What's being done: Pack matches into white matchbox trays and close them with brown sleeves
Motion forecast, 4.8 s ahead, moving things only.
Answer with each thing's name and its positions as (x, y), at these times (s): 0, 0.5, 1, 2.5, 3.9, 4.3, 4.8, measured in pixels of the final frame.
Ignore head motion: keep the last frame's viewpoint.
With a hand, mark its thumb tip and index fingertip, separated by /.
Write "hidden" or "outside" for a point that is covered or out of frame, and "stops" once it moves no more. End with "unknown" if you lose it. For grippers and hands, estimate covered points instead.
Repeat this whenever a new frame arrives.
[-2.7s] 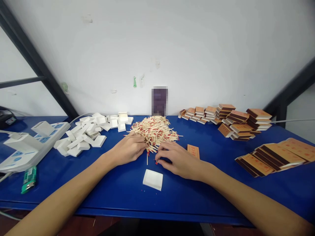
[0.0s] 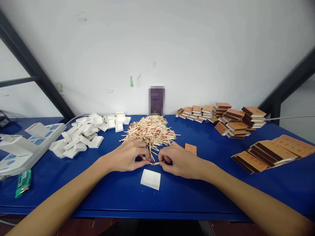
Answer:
left hand: (150, 162)/(147, 161) (153, 167)/(151, 164) (151, 162)/(146, 161) (145, 155)/(145, 157) (153, 160)/(151, 160) (150, 163)/(152, 164) (144, 162)/(147, 164)
right hand: (164, 163)/(166, 166) (167, 163)/(167, 165) (161, 166)/(162, 170) (160, 157)/(161, 160) (157, 152)/(157, 153) (160, 158)/(155, 154) (158, 166)/(155, 165)

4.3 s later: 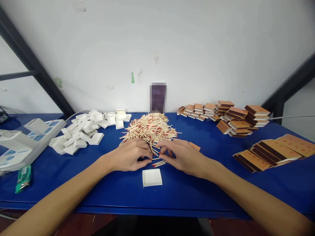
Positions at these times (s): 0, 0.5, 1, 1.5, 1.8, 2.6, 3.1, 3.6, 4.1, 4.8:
white matchbox tray: (152, 178) (152, 178) (152, 177) (146, 159) (142, 151) (158, 180) (158, 182) (157, 188) stops
left hand: (151, 161)/(153, 162) (145, 159)/(148, 161) (149, 182)/(146, 168) (142, 163)/(141, 158) (140, 154)/(137, 151) (157, 167)/(154, 160) (149, 151)/(151, 152) (145, 142)/(144, 146) (144, 150)/(148, 151) (144, 151)/(146, 151)
right hand: (161, 155)/(156, 151) (159, 164)/(156, 163) (162, 163)/(161, 168) (164, 162)/(163, 165) (166, 161)/(164, 163) (166, 164)/(166, 165) (161, 172)/(160, 169) (162, 181)/(168, 184) (162, 155)/(157, 156) (162, 153)/(153, 155)

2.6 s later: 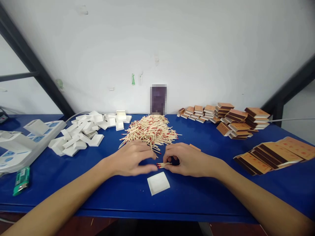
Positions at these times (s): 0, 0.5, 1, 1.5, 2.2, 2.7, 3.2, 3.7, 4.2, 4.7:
white matchbox tray: (158, 183) (158, 184) (158, 191) stops
left hand: (158, 169)/(155, 162) (149, 153)/(151, 154) (146, 144)/(145, 148) (144, 152)/(149, 153) (144, 152)/(147, 153) (149, 153)/(150, 156) (149, 156)/(150, 161) (148, 157)/(152, 160) (149, 150)/(154, 149) (150, 153)/(148, 154)
right hand: (167, 166)/(167, 167) (162, 174)/(161, 171) (162, 183)/(169, 187) (162, 157)/(157, 158) (162, 155)/(153, 156) (162, 151)/(157, 151) (162, 151)/(156, 154) (161, 151)/(159, 152) (164, 147)/(163, 150) (164, 147)/(159, 149)

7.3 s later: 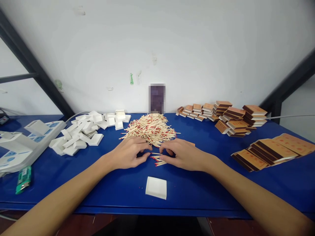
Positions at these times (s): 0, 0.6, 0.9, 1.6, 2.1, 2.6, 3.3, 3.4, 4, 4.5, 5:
white matchbox tray: (156, 187) (156, 187) (156, 187) (156, 187) (156, 187) (156, 187) (152, 173) (152, 173) (150, 174) (152, 170) (152, 169)
small bunch of red-tipped matches: (160, 162) (160, 160) (159, 160) (159, 161) (158, 158) (157, 158) (160, 156) (160, 157) (151, 171) (152, 170) (152, 166)
left hand: (149, 153)/(152, 152) (150, 160)/(154, 155) (150, 158)/(154, 159) (158, 167)/(156, 160) (155, 161)/(155, 161) (153, 170)/(151, 156) (150, 184)/(143, 165) (149, 178)/(143, 162) (149, 188)/(149, 169) (151, 181)/(149, 166) (150, 182)/(149, 163)
right hand: (162, 156)/(165, 158) (163, 167)/(165, 159) (162, 163)/(163, 161) (169, 165)/(162, 162) (159, 160)/(158, 161) (160, 159)/(159, 161) (167, 157)/(165, 158) (167, 160)/(166, 162) (152, 174)/(154, 175) (153, 178)/(154, 172) (157, 169)/(157, 173)

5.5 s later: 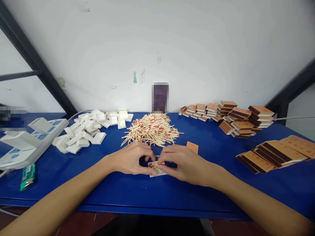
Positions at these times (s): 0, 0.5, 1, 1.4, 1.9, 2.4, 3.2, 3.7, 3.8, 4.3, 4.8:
white matchbox tray: (157, 169) (158, 169) (162, 173) (163, 172) (163, 170) (163, 170) (163, 173) (164, 182) stops
small bunch of red-tipped matches: (156, 167) (157, 169) (161, 172) (162, 172) (161, 170) (162, 170) (162, 174) (163, 184) stops
red-tipped match: (158, 156) (162, 158) (162, 159) (163, 156) (163, 168) (161, 168) hidden hidden hidden hidden hidden
left hand: (158, 177)/(154, 165) (157, 159)/(154, 160) (155, 182)/(156, 167) (156, 181)/(157, 168) (158, 179)/(156, 166) (159, 180)/(157, 166) (157, 181)/(156, 167) (158, 163)/(156, 159) (153, 152)/(152, 151) (150, 150)/(156, 149) (150, 151)/(154, 152)
right hand: (159, 168)/(159, 171) (165, 159)/(163, 159) (167, 159)/(169, 161) (169, 157)/(172, 160) (172, 171)/(172, 172) (170, 169)/(171, 172) (170, 151)/(168, 153) (163, 149)/(162, 146) (162, 149)/(161, 148) (163, 154)/(156, 155) (164, 154)/(158, 157)

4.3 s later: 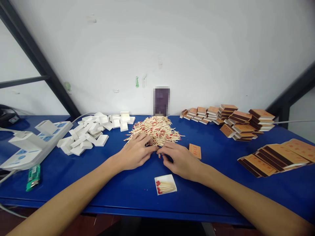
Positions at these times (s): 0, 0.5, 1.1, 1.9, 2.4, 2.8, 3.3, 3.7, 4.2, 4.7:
small bunch of red-tipped matches: hidden (155, 155) (154, 153) (156, 166) (156, 166) (161, 166) (159, 161) stops
left hand: (152, 152)/(157, 151) (152, 154)/(156, 155) (153, 154)/(151, 153) (154, 159)/(158, 165) (155, 172)/(157, 171) (156, 171)/(158, 174) (150, 151)/(153, 151) (148, 150)/(148, 151) (150, 151)/(149, 152) (153, 160)/(152, 161)
right hand: (165, 157)/(158, 157) (165, 157)/(160, 160) (165, 159)/(162, 162) (164, 158)/(162, 160) (165, 153)/(166, 157) (166, 155)/(162, 157) (165, 153)/(159, 155) (165, 153)/(160, 155) (162, 160)/(159, 161) (162, 161)/(162, 163)

